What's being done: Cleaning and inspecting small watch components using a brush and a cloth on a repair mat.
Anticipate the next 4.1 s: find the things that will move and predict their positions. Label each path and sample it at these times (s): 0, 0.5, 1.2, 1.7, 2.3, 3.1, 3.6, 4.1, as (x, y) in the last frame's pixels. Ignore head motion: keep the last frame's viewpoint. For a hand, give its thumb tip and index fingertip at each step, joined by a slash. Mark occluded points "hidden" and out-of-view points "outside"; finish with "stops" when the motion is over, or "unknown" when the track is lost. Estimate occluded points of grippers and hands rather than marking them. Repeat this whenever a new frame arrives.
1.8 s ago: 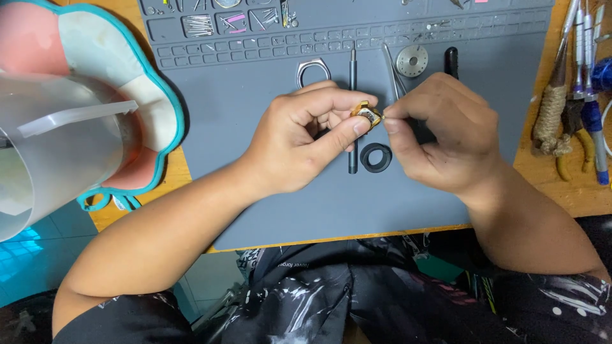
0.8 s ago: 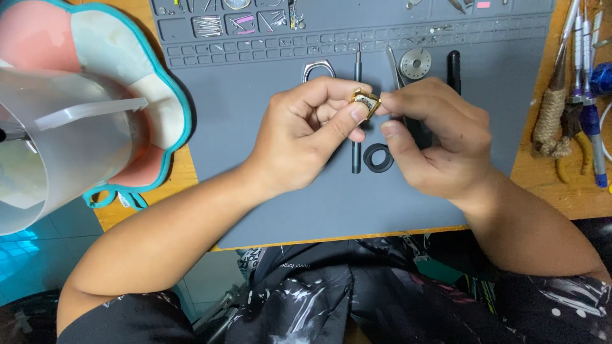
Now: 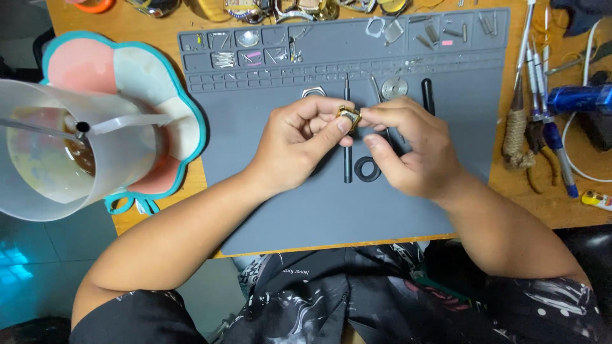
small gold watch case: (349, 118) (353, 134) (287, 79) hidden hidden (332, 142) (320, 141) hidden
white plastic spacer ring: (375, 27) (375, 27) (375, 27) (375, 27) (375, 27) (375, 27) (367, 35) (358, 45)
left hand: (346, 124)/(354, 110) (348, 138)/(359, 122) (286, 84)/(292, 72) (294, 49)/(281, 71) (328, 77)/(313, 105) (335, 144)/(337, 134) (321, 154)/(320, 148) (334, 120)/(334, 97)
right hand: (370, 131)/(363, 116) (369, 132)/(366, 136) (390, 115)/(391, 99) (405, 94)/(410, 74) (436, 102)/(439, 86) (400, 114)/(398, 91) unknown

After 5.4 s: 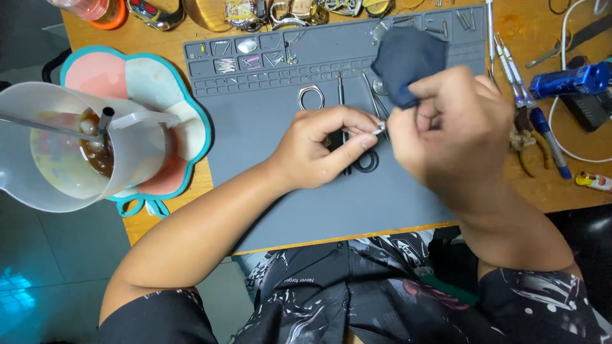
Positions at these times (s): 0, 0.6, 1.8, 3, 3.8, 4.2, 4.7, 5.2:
dark blue cleaning cloth: (409, 59) (583, 56) (363, 140) (350, 132) (348, 132) (349, 131) (352, 132) (363, 145)
thin flat metal file: hidden (434, 69) (434, 69) (434, 69) (429, 69) (425, 69) (475, 73) (466, 82)
bunch of yellow rubber bands: hidden (405, 71) (405, 71) (405, 71) (389, 77) (426, 70) (499, 80) (514, 70)
left hand: (370, 140)/(374, 133) (370, 129)/(371, 129) (372, 153)/(376, 127) (338, 103)/(329, 118) (341, 104)/(331, 119) (342, 103)/(331, 118) (347, 103)/(333, 120) (370, 126)/(367, 126)
right hand: (415, 105)/(418, 96) (588, 80)/(603, 44) (381, 142)/(389, 136) unknown

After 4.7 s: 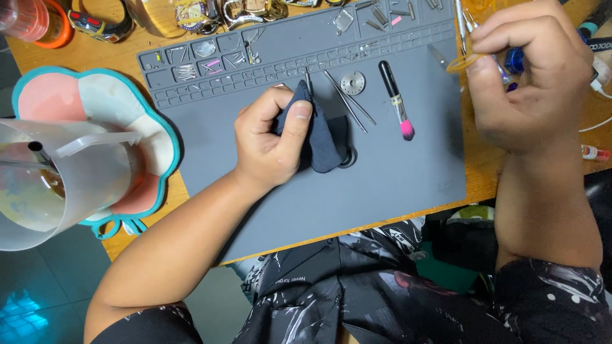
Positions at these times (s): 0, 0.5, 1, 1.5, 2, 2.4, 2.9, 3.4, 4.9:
dark blue cleaning cloth: (319, 132) (332, 144) (350, 165) (353, 181) (345, 166) (349, 171) (361, 184) (357, 184) (317, 147)
thin flat metal file: (440, 57) (429, 69) (378, 110) (368, 158) (344, 112) (359, 119) (375, 128) (404, 92) (458, 86)
bunch of yellow rubber bands: (462, 64) (474, 54) (439, 124) (380, 131) hidden hidden hidden hidden hidden
left hand: (304, 106)/(294, 124) (331, 128)/(330, 126) (360, 163)/(358, 162) (366, 178)/(351, 168) (350, 150)/(343, 156) (359, 157)/(357, 164) (370, 185)/(369, 185) (374, 177)/(372, 184) (315, 117)/(324, 120)
right hand: (482, 47)/(480, 47) (494, 37)/(500, 37) (448, 104)/(462, 98) (394, 115)/(393, 111) (463, 44)/outside (359, 163)/(348, 119) (402, 118)/(381, 114) (398, 105)/(417, 91) (325, 114)/(323, 104)

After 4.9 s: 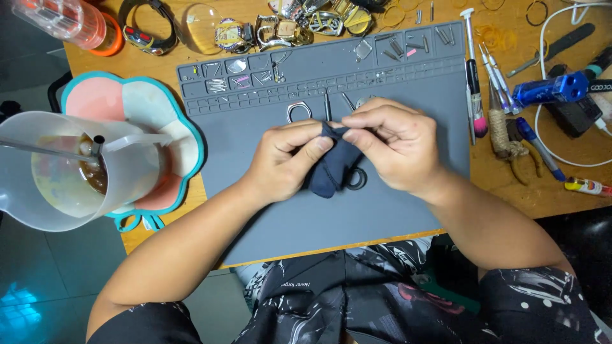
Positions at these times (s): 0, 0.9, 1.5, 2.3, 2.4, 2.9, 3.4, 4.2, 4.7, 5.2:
dark blue cleaning cloth: (333, 161) (324, 167) (328, 172) (323, 176) (325, 178) (333, 180) (334, 174) (346, 173) (355, 167) (370, 157)
left hand: (333, 134)/(341, 137) (321, 141)/(325, 142) (329, 150)/(327, 148) (330, 156)/(326, 156) (333, 157)/(328, 162) (337, 161)/(332, 161) (332, 158)/(335, 159) (328, 159)/(333, 151) (321, 153)/(326, 147) (310, 146)/(311, 134)
right hand: (342, 131)/(341, 122) (343, 143)/(336, 134) (337, 156)/(337, 144) (340, 152)/(338, 158) (341, 150)/(341, 163) (347, 148)/(349, 165) (348, 154)/(350, 160) (349, 149)/(358, 159) (367, 147)/(361, 140) (375, 138)/(375, 151)

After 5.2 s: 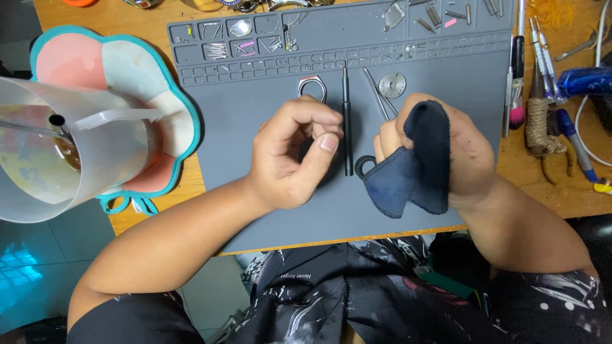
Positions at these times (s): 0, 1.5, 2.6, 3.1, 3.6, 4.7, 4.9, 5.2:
small gold watch case: hidden hidden (324, 139) (337, 138) (343, 85) (348, 81) stops
white plastic spacer ring: hidden (347, 113) (382, 106) (373, 106) (380, 65) (351, 84) stops
dark blue cleaning cloth: (416, 162) (502, 71) (477, 79) stops
left hand: (330, 136)/(332, 122) (332, 122)/(335, 122) (310, 154)/(322, 122) (336, 143)/(330, 138) (341, 91)/(334, 79) (338, 97)/(339, 58) (338, 100)/(341, 61) (339, 98)/(341, 66)
right hand: (416, 133)/(410, 149) (502, 69)/(490, 38) (391, 111)/(394, 107) (383, 109)/(389, 107) (390, 70)/(385, 73) (362, 88)/(367, 98) stops

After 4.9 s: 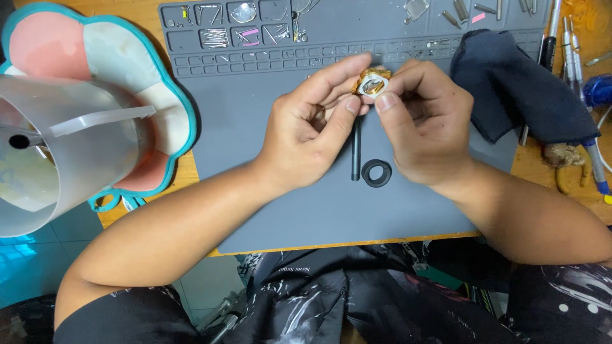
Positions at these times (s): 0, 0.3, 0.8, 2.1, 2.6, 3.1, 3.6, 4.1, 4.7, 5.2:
small gold watch case: (373, 81) (370, 82) (366, 89) (365, 99) (353, 110) (343, 102) (336, 82) (324, 62) (335, 67) (341, 87)
white plastic spacer ring: (373, 85) (370, 86) (368, 91) (365, 101) (358, 111) (348, 99) (338, 85) (323, 66) (335, 67) (341, 87)
dark blue cleaning cloth: (514, 86) (514, 86) (514, 86) (514, 86) (514, 86) (514, 86) (514, 86) (514, 86) (573, 59) (596, 76)
black plastic ring: (377, 173) (377, 173) (377, 173) (377, 173) (377, 173) (384, 171) (575, 39) hidden hidden hidden
left hand: (357, 104)/(363, 60) (359, 101)/(363, 66) (360, 106)/(364, 67) (360, 109)/(367, 89) (350, 112)/(357, 103) (339, 101)/(346, 91) (330, 87)/(334, 74) (317, 73)/(316, 52) (335, 85)/(327, 42) (341, 100)/(344, 60)
right hand: (385, 92)/(387, 101) (381, 92)/(387, 101) (388, 82)/(386, 76) (389, 101)/(394, 82) (511, 169)/(494, 148) (385, 187)/(387, 155) (575, 46)/(606, 24) (476, 91)/(498, 46) (599, 62)/(598, 41) unknown

